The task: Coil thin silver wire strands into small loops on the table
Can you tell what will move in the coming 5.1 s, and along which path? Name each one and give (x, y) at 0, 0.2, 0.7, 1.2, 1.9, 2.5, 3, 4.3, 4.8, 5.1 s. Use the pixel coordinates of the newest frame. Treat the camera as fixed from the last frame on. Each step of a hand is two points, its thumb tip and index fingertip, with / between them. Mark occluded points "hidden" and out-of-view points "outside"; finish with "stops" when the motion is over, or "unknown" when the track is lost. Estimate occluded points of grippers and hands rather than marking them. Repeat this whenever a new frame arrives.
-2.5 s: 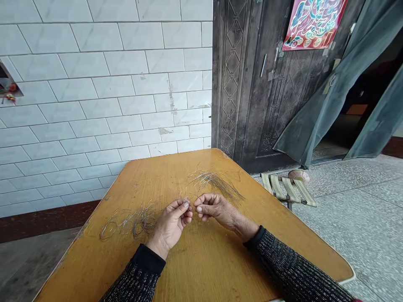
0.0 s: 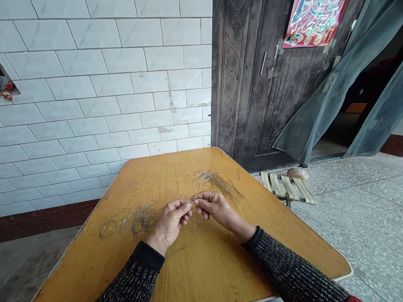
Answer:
thin silver wire strand: (191, 202) (192, 202) (192, 200) (192, 197) (192, 201) (193, 195) (192, 192) (192, 192) (193, 191) (200, 198)
left hand: (193, 204)/(191, 209) (192, 204)/(189, 209) (192, 205)/(190, 208) (190, 202)/(186, 206) (191, 204)/(191, 207) (190, 201)/(189, 204) (184, 197)/(187, 199) (188, 201)/(186, 201) (190, 201)/(189, 202) (164, 191)/(161, 189)
right hand: (193, 200)/(192, 204) (194, 200)/(199, 208) (198, 196)/(195, 191) (200, 192)/(197, 196) (196, 200)/(196, 196) (199, 196)/(196, 186) (198, 197)/(200, 206) (197, 198)/(201, 205) (198, 196)/(199, 200) (202, 200)/(203, 203)

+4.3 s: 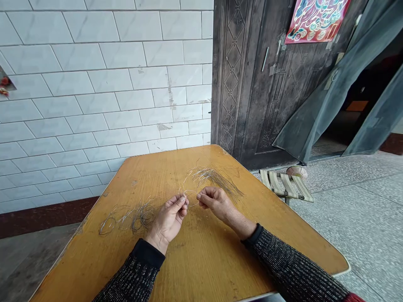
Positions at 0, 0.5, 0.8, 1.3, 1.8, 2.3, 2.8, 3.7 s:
thin silver wire strand: (191, 190) (192, 189) (199, 195) (192, 204) (193, 199) (198, 200) (195, 204) (176, 213)
bundle of coiled silver wire loops: hidden hidden (175, 212) (175, 212) (175, 212) (174, 211) (161, 213) (148, 210)
left hand: (187, 199)/(185, 199) (189, 199)/(188, 200) (163, 189)/(160, 187) (168, 193)/(168, 191) (170, 196)/(171, 193) (188, 214)/(192, 204) (175, 215)/(183, 213) (161, 207)/(165, 202)
right hand: (195, 196)/(200, 203) (197, 194)/(198, 198) (201, 198)/(202, 201) (195, 206)/(193, 207) (199, 201)/(199, 201) (204, 200)/(204, 200) (200, 201)/(201, 203) (184, 206)/(183, 210)

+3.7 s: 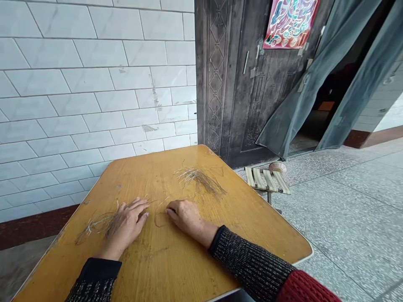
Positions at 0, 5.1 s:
right hand: (169, 210)/(169, 213) (206, 172)/(203, 173)

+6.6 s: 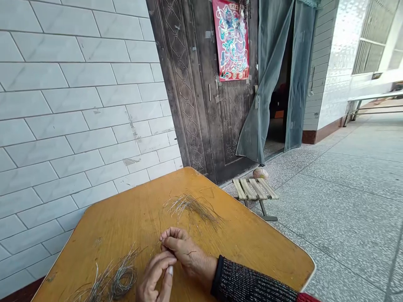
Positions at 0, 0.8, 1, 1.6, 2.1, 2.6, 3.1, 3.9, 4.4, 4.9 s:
thin silver wire strand: (165, 243) (163, 246) (163, 247) (165, 247) (168, 253) (169, 261) (160, 250) (141, 251) (158, 253) (146, 248)
left hand: (171, 268)/(176, 261) (170, 272)/(184, 266) (170, 274)/(185, 267) (170, 273)/(185, 267) (166, 265)/(164, 258) (166, 264)/(168, 261) (156, 257)/(158, 256) (148, 252)/(155, 253) (158, 254)/(161, 253) (156, 253)/(159, 253)
right hand: (161, 241)/(163, 241) (162, 246)/(163, 244) (162, 246)/(163, 244) (163, 245)/(164, 243) (164, 246)/(163, 243) (164, 251)/(162, 248) (163, 249)/(163, 245) (164, 244)/(166, 242) (161, 238)/(167, 236) (163, 232)/(168, 234)

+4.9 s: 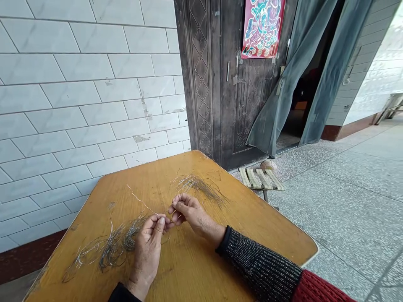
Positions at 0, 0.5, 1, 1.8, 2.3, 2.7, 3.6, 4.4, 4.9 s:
thin silver wire strand: (155, 213) (155, 213) (159, 215) (161, 216) (160, 213) (165, 214) (164, 216) (168, 219) (162, 220)
left hand: (164, 219)/(166, 219) (162, 219)/(165, 220) (162, 220)/(165, 218) (163, 219)/(166, 219) (163, 219)/(166, 219) (166, 221)/(171, 222) (167, 222)/(172, 233) (173, 228)/(176, 230) (170, 227)/(172, 225)
right hand: (172, 202)/(175, 204) (172, 203)/(169, 201) (175, 213)/(167, 207) (173, 208)/(170, 202) (175, 213)/(163, 213) (177, 216)/(165, 221) (172, 223)/(171, 227) (173, 218)/(168, 220) (168, 215)/(170, 222)

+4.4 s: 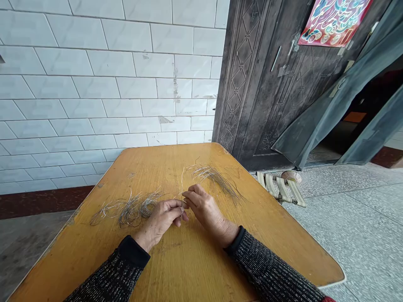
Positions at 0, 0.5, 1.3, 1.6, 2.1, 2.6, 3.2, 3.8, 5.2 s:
thin silver wire strand: (183, 198) (178, 197) (178, 197) (178, 196) (182, 198) (177, 192) (176, 189) (177, 189) (184, 198)
left hand: (187, 208)/(189, 210) (185, 205)/(186, 204) (185, 205)/(188, 203) (183, 203)/(188, 209) (183, 205)/(186, 213) (181, 199)/(183, 198) (181, 198)/(182, 194) (180, 199)/(177, 196) (183, 204)/(180, 205)
right hand: (187, 199)/(182, 199) (185, 195)/(184, 202) (185, 195)/(187, 201) (184, 198)/(184, 202) (184, 198)/(185, 203) (184, 196)/(184, 200) (187, 189)/(185, 194) (189, 187)/(186, 193) (189, 193)/(194, 201)

